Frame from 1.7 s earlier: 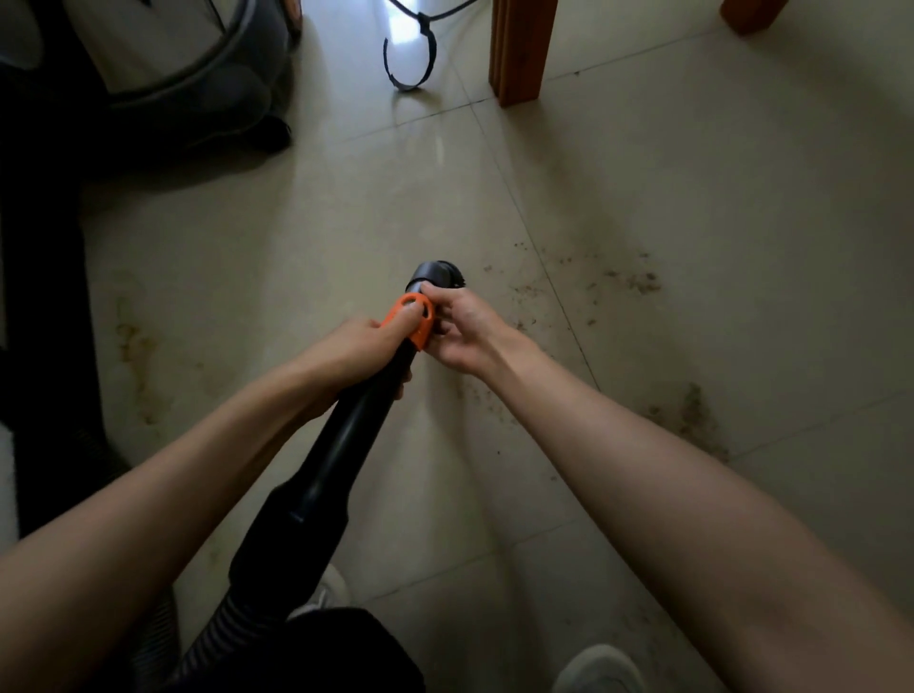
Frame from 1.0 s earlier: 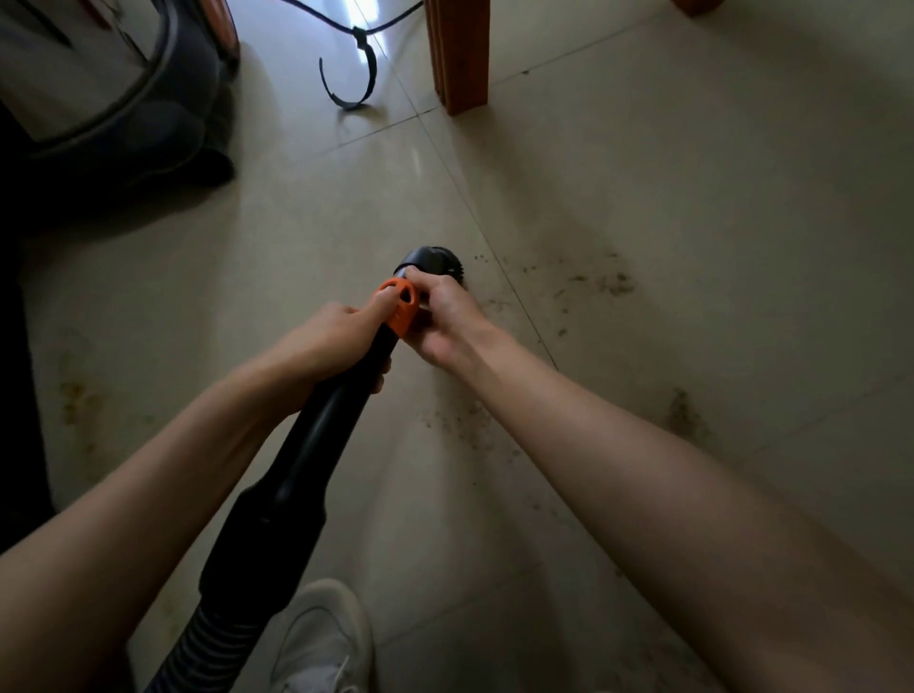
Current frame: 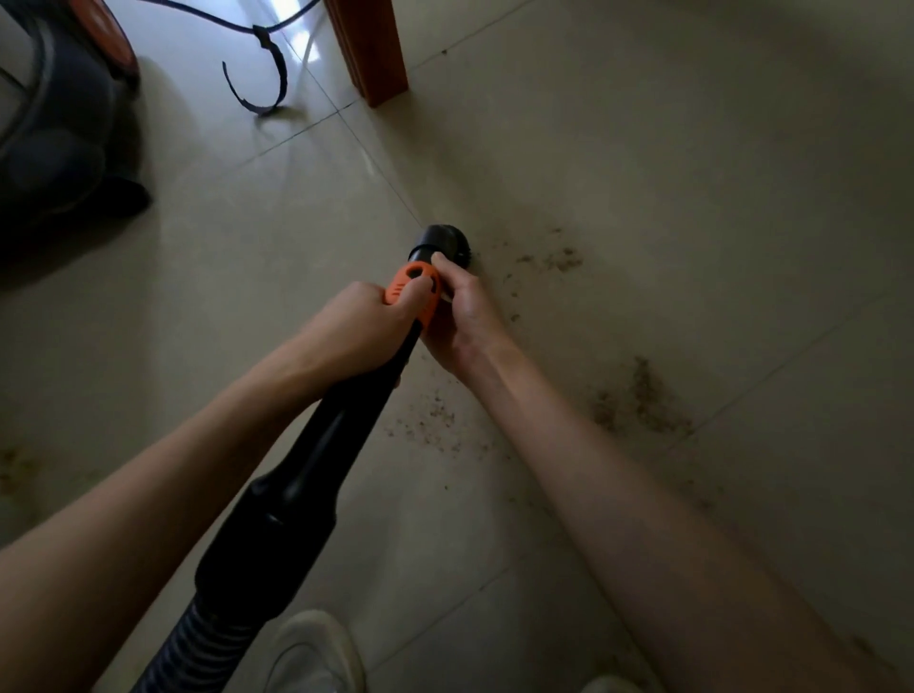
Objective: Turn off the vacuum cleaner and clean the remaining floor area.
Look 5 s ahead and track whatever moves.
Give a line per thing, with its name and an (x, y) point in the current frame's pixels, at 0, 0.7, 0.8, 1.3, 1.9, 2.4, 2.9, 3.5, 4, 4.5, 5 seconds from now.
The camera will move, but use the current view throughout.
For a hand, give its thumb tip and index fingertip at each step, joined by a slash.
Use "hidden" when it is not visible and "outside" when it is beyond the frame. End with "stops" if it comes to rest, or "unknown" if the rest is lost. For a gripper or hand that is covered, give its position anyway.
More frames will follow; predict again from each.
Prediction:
black vacuum hose wand with orange collar and brush nozzle: (354, 403) (395, 389) (399, 379) (422, 380) (445, 328) (404, 373) (453, 366) (432, 362) (421, 326) (387, 419) (367, 440)
left hand: (433, 276)/(416, 341) (480, 268)/(462, 336) (489, 258)/(467, 324) (519, 265)/(494, 329) (553, 228)/(516, 286) (520, 273)/(482, 329) (570, 263)/(524, 322) (522, 246)/(492, 310) (503, 213)/(476, 271) (497, 317)/(456, 360) (471, 336)/(427, 386)
right hand: (429, 260)/(404, 272) (470, 253)/(438, 269) (477, 242)/(445, 261) (507, 246)/(474, 258) (536, 212)/(514, 226) (506, 251)/(473, 267) (548, 250)/(537, 262) (507, 239)/(497, 258) (494, 199)/(480, 211) (503, 289)/(462, 306) (479, 309)/(435, 329)

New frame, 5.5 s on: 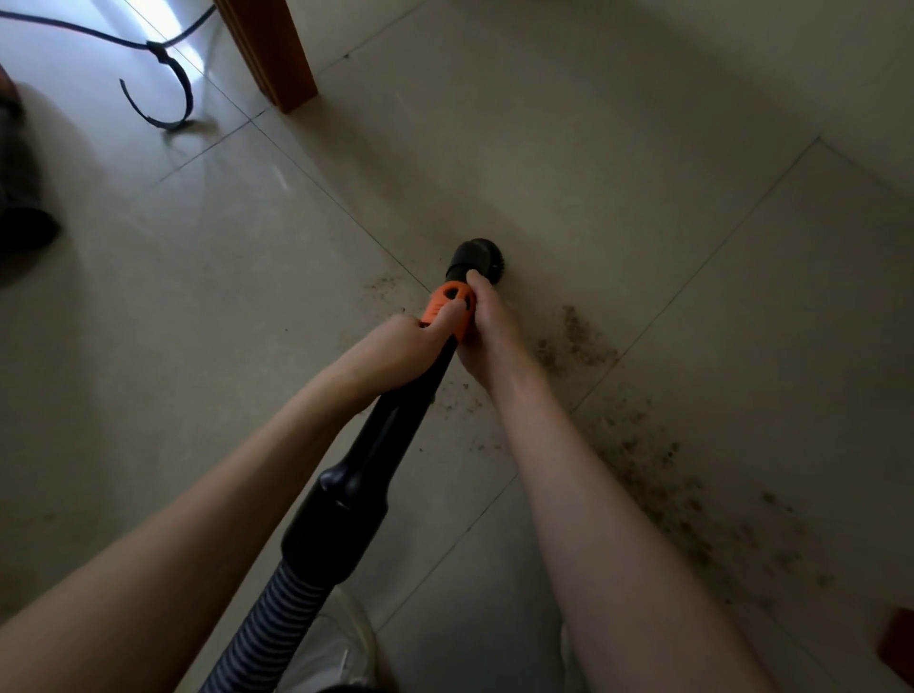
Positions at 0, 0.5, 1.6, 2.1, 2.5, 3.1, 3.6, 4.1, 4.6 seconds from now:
black vacuum hose wand with orange collar and brush nozzle: (396, 414) (394, 406) (435, 437) (415, 460) (421, 461) (417, 442) (326, 481) (197, 539) (198, 552)
left hand: (470, 302)/(450, 368) (456, 292)/(434, 352) (460, 331)/(441, 387) (434, 346)/(417, 410) (432, 348)/(422, 405) (417, 333)/(416, 386) (335, 358)/(338, 416) (197, 402)/(225, 459) (192, 418)/(219, 467)
right hand: (461, 277)/(447, 292) (451, 265)/(422, 283) (435, 273)/(406, 300) (404, 285)/(396, 318) (395, 292)/(389, 320) (386, 276)/(379, 303) (327, 328)/(320, 352) (213, 362)/(197, 395) (199, 372)/(184, 406)

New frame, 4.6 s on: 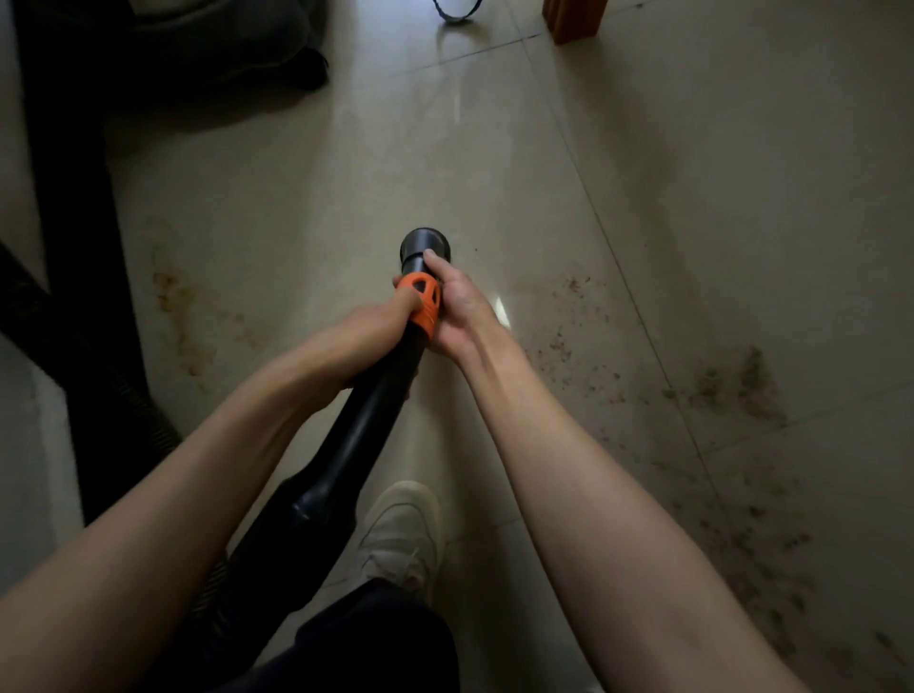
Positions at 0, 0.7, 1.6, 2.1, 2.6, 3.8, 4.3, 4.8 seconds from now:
black vacuum hose wand with orange collar and brush nozzle: (371, 403) (411, 417) (445, 372) (425, 424) (454, 402) (482, 407) (490, 435) (439, 430)
left hand: (420, 291)/(424, 343) (508, 314)/(495, 363) (572, 275)/(533, 332) (554, 331)/(512, 378) (592, 312)/(547, 363) (635, 325)/(578, 373) (647, 364)/(596, 410) (573, 336)/(532, 397)
right hand: (418, 255)/(403, 278) (505, 280)/(484, 299) (561, 251)/(525, 262) (540, 299)/(504, 307) (583, 282)/(540, 292) (619, 297)/(570, 309) (626, 332)/(579, 339) (562, 310)/(536, 316)

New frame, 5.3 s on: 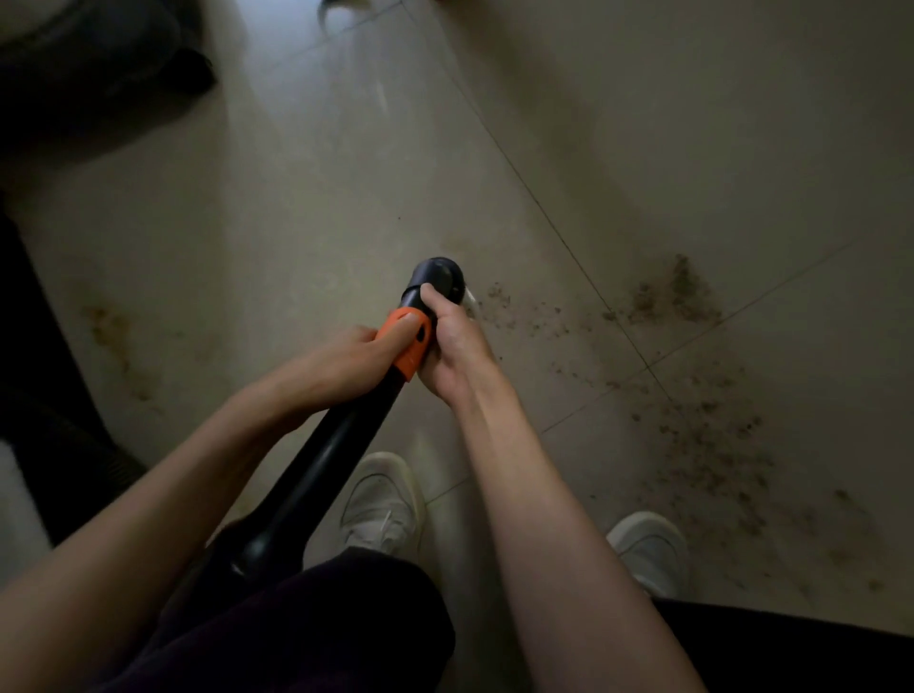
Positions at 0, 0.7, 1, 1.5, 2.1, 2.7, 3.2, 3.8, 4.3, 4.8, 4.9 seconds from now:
black vacuum hose wand with orange collar and brush nozzle: (344, 430) (335, 446) (342, 457) (352, 448) (363, 450) (366, 470) (401, 428) (401, 399) (428, 458) (469, 468) (471, 451)
left hand: (425, 314)/(412, 374) (408, 343)/(398, 390) (412, 343)/(414, 386) (443, 341)/(438, 376) (469, 351)/(447, 393) (477, 368)/(454, 411) (507, 331)/(481, 374) (502, 321)/(479, 357) (534, 367)/(493, 421) (567, 371)/(531, 418) (574, 360)/(537, 405)
right hand: (409, 289)/(400, 302) (405, 296)/(392, 315) (408, 305)/(394, 322) (446, 306)/(429, 322) (470, 315)/(448, 327) (479, 333)/(453, 344) (507, 293)/(476, 310) (507, 288)/(484, 303) (531, 337)/(497, 351) (560, 336)/(520, 358) (569, 325)/(524, 345)

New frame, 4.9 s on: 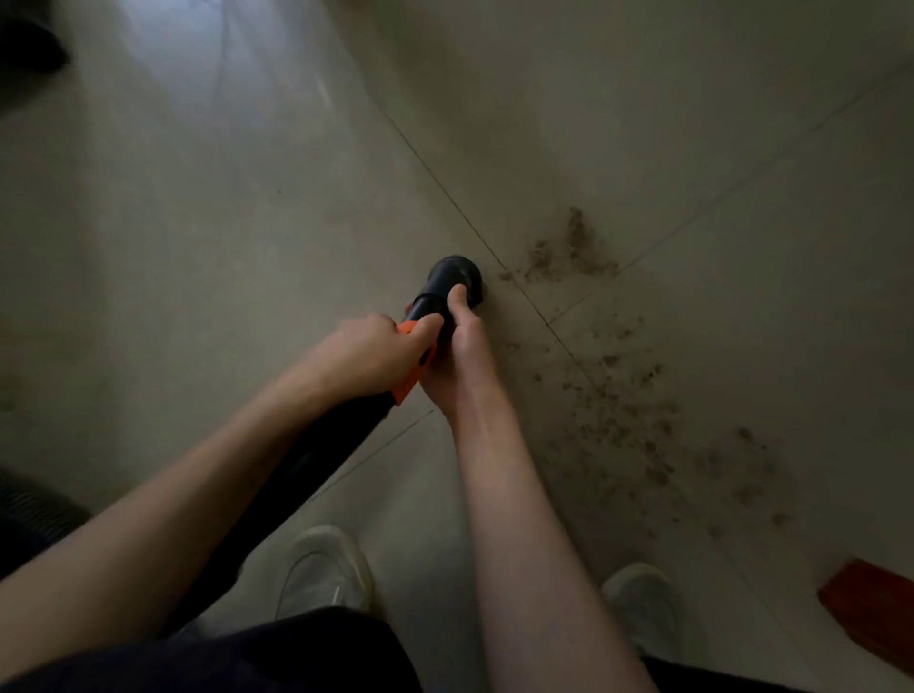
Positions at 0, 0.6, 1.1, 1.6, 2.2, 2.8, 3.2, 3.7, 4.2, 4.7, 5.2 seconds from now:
black vacuum hose wand with orange collar and brush nozzle: (344, 424) (357, 379) (380, 369) (394, 346) (431, 313) (380, 302) (424, 297) (383, 368) (410, 369) (454, 339) (434, 332)
left hand: (438, 317)/(409, 369) (458, 285)/(422, 341) (491, 278)/(447, 334) (510, 257)/(462, 313) (553, 228)/(504, 284) (497, 216)/(452, 271) (536, 211)/(493, 265) (499, 286)/(458, 335) (529, 289)/(484, 335) (570, 263)/(526, 310) (555, 258)/(508, 304)
right hand: (450, 286)/(405, 310) (460, 256)/(433, 283) (488, 248)/(449, 276) (503, 232)/(464, 254) (543, 206)/(505, 228) (493, 199)/(460, 222) (527, 185)/(486, 211) (500, 258)/(460, 280) (527, 262)/(482, 281) (567, 233)/(522, 254) (554, 230)/(516, 250)

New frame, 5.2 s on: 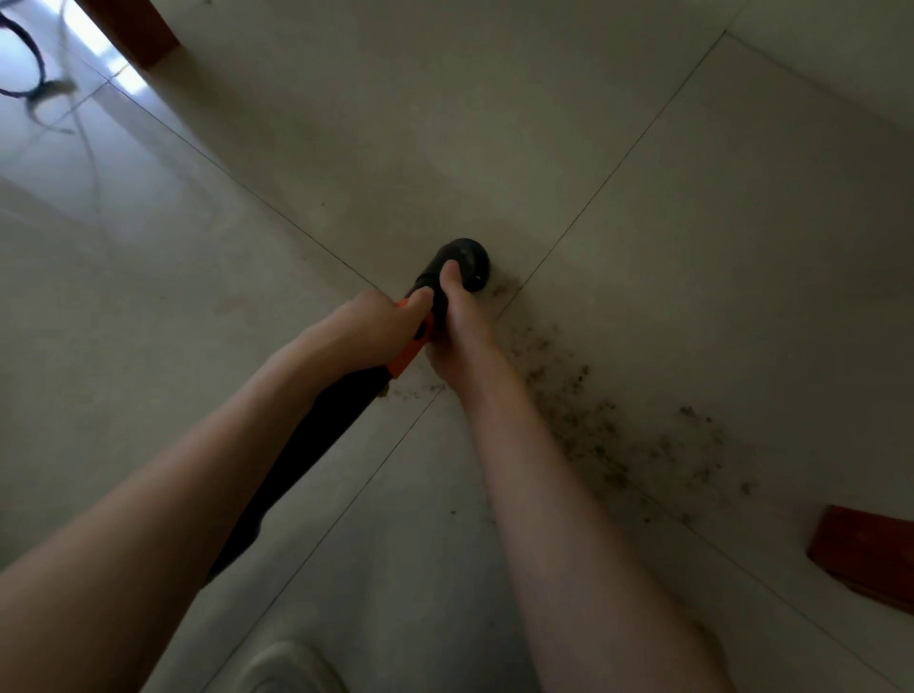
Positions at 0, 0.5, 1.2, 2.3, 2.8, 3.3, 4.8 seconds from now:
black vacuum hose wand with orange collar and brush nozzle: (341, 400) (323, 463) (395, 418) (472, 363) (339, 410) (179, 486) (101, 506)
left hand: (437, 295)/(405, 352) (427, 355)/(390, 414) (493, 315)/(459, 372) (550, 263)/(525, 316) (424, 300)/(409, 356) (276, 385)/(272, 412) (324, 377)/(295, 411)
right hand: (438, 265)/(411, 292) (430, 321)/(399, 346) (490, 284)/(468, 310) (566, 224)/(527, 249) (432, 272)/(406, 290) (324, 338)/(320, 351) (345, 360)/(325, 376)

